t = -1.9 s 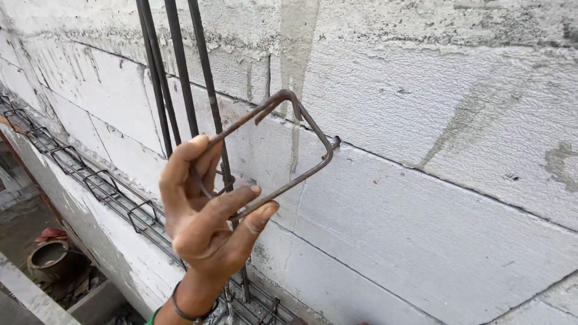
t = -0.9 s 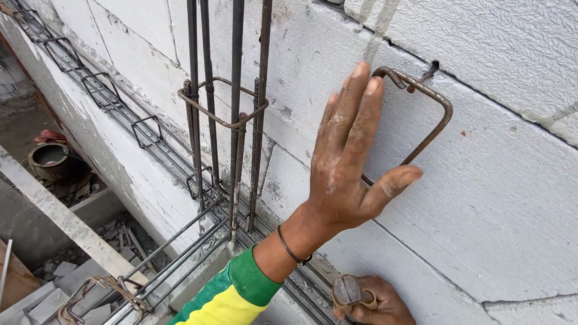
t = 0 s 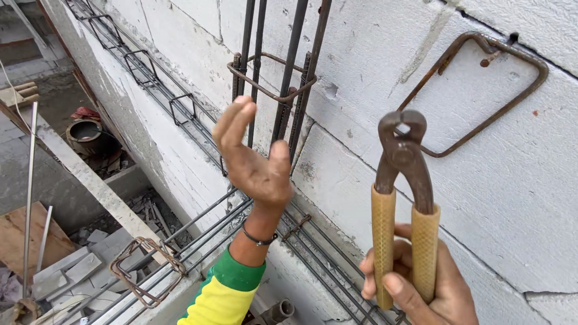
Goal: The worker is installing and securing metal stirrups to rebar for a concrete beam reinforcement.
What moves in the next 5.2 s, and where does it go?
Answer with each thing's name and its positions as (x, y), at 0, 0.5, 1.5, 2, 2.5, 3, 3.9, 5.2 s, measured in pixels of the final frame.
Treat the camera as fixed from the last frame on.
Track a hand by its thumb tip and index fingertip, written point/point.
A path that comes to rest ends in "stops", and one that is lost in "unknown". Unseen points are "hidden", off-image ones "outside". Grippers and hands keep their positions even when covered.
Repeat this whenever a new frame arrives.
pincers with tan handles: (404, 194) (349, 103) (371, 113) (331, 129) (344, 146) (416, 138) (262, 127) (205, 132)
rusty rectangular rebar stirrup: (271, 76) (269, 83) (263, 80) (253, 88) (251, 93) (245, 96) (223, 97) (223, 97)
left hand: (295, 141)/(272, 105) (311, 125)/(225, 74) (302, 117)/(220, 70) (228, 94)/(251, 37) (238, 92)/(266, 64) (235, 89)/(261, 64) (127, 57)/(155, 49) (155, 74)/(162, 58)
right hand: (388, 266)/(385, 227) (367, 180)/(413, 114) (362, 191)/(399, 134) (343, 206)/(363, 143) (355, 223)/(368, 165) (362, 217)/(398, 164) (203, 207)/(214, 172) (180, 183)/(178, 182)

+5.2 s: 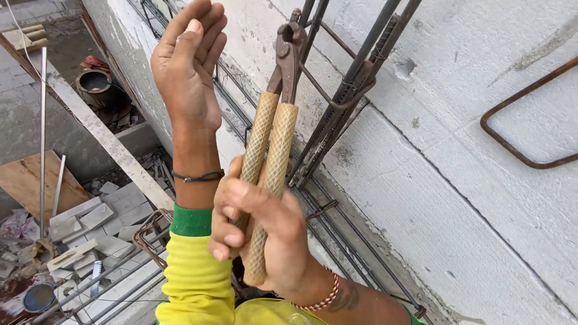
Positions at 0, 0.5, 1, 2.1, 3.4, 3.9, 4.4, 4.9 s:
pincers with tan handles: (278, 104) (306, 102) (304, 85) (353, 97) (386, 143) (499, 170) (519, 196) (308, 140)
rusty rectangular rebar stirrup: (332, 63) (330, 55) (334, 69) (345, 54) (330, 61) (333, 78) (330, 87) (324, 81)
left hand: (196, 20)/outside (249, 28)/(261, 2) (249, 195)/(240, 119) (305, 32)/(327, 27) (298, 42)/(326, 20) (304, 55)/(326, 50) (305, 57)/(322, 54) (295, 60)/(310, 54)
right hand: (249, 169)/(238, 164) (282, 185)/(256, 147) (254, 133)/(253, 110) (264, 169)/(281, 130) (368, 195)/(375, 165) (411, 200)/(423, 184) (395, 178)/(412, 158) (305, 210)/(293, 173)

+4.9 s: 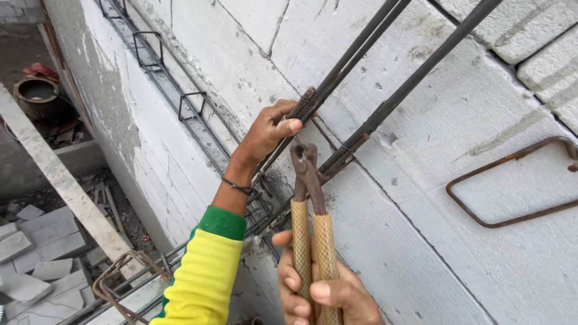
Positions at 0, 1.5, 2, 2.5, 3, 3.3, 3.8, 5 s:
pincers with tan handles: (311, 212) (311, 181) (258, 179) (306, 161) (288, 210) (285, 268) (297, 286) (432, 235)
rusty rectangular rebar stirrup: (316, 143) (328, 171) (328, 171) (328, 171) (328, 171) (328, 171) (328, 171) (317, 157)
left hand: (297, 128)/(305, 118) (270, 229)/(255, 177) (248, 224)/(243, 172) (285, 217)/(267, 194) (273, 227)/(256, 213) (302, 309)/(295, 288) (304, 296)/(293, 259) (298, 151)/(314, 127)
right hand: (311, 290)/(290, 239) (282, 198)/(267, 187) (289, 253)/(307, 211) (283, 307)/(276, 302) outside/(268, 324) outside/(292, 294) outside/(280, 287) (378, 243)/(399, 224)

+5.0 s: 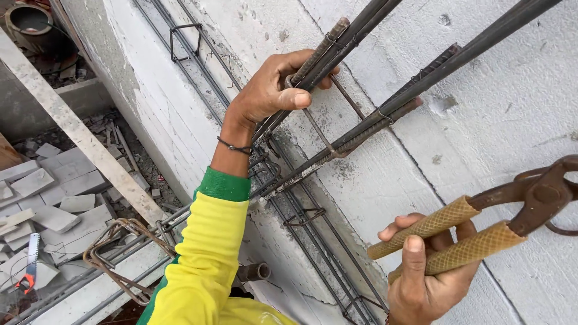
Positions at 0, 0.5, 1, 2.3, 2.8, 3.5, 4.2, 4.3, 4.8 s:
pincers with tan handles: (483, 223) (474, 237) (372, 199) (378, 285) (280, 180) (325, 228) (358, 238) (374, 226) (402, 193)
rusty rectangular rebar stirrup: (331, 113) (328, 113) (321, 116) (318, 145) (318, 145) (318, 145) (318, 145) (318, 145) (325, 124)
left hand: (305, 105)/(329, 71) (305, 104)/(330, 68) (306, 104)/(322, 75) outside/(40, 324) (60, 319)/(44, 316) (68, 314)/(46, 310) outside (82, 320)/(39, 308) (310, 115)/(315, 59)
right hand: (405, 227)/(435, 203) (406, 236)/(424, 211) (351, 245)/(355, 233) (233, 271)/(272, 227) (267, 238)/(275, 218) (251, 243)/(262, 220) (344, 283)/(346, 232) (361, 270)/(359, 228) (409, 233)/(392, 204)

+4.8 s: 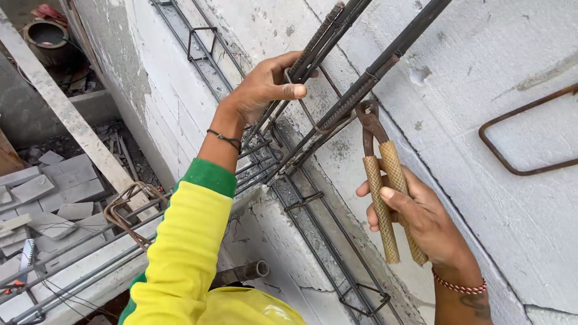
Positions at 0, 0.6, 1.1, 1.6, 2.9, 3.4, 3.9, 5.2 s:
pincers with tan handles: (379, 155) (346, 107) (358, 129) (368, 135) (307, 204) (274, 127) (199, 240) (281, 197)
rusty rectangular rebar stirrup: (318, 97) (310, 91) (321, 87) (322, 96) (283, 116) stops
left hand: (306, 86)/(310, 49) (301, 77)/(314, 65) (303, 72)/(312, 62) (310, 78)/(317, 58) (170, 188)/(159, 151) (117, 223)/(84, 190) (106, 237)/(74, 203) (141, 252)/(97, 239)
right hand: (385, 184)/(372, 168) (354, 154)/(340, 142) (374, 164)/(378, 160) (369, 175)/(374, 178) (222, 210)/(249, 183) (238, 178)/(255, 169) (194, 266)/(203, 243) (276, 243)/(271, 206)

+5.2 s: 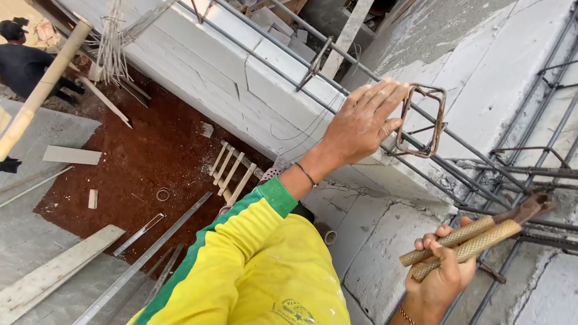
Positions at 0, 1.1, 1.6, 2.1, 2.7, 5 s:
pincers with tan handles: (497, 228) (481, 225) (450, 237) (520, 259) (569, 295) outside
rusty rectangular rebar stirrup: (533, 181) (533, 181) (533, 181) (533, 181) outside hidden
left hand: (399, 125)/(403, 86) (434, 185)/(473, 143) (428, 179)/(472, 130) outside outside unknown
right hand: (434, 241)/(466, 221) (458, 260)/(512, 245) (426, 262)/(458, 237) (489, 248)/(503, 239) (539, 264)/(553, 276) outside

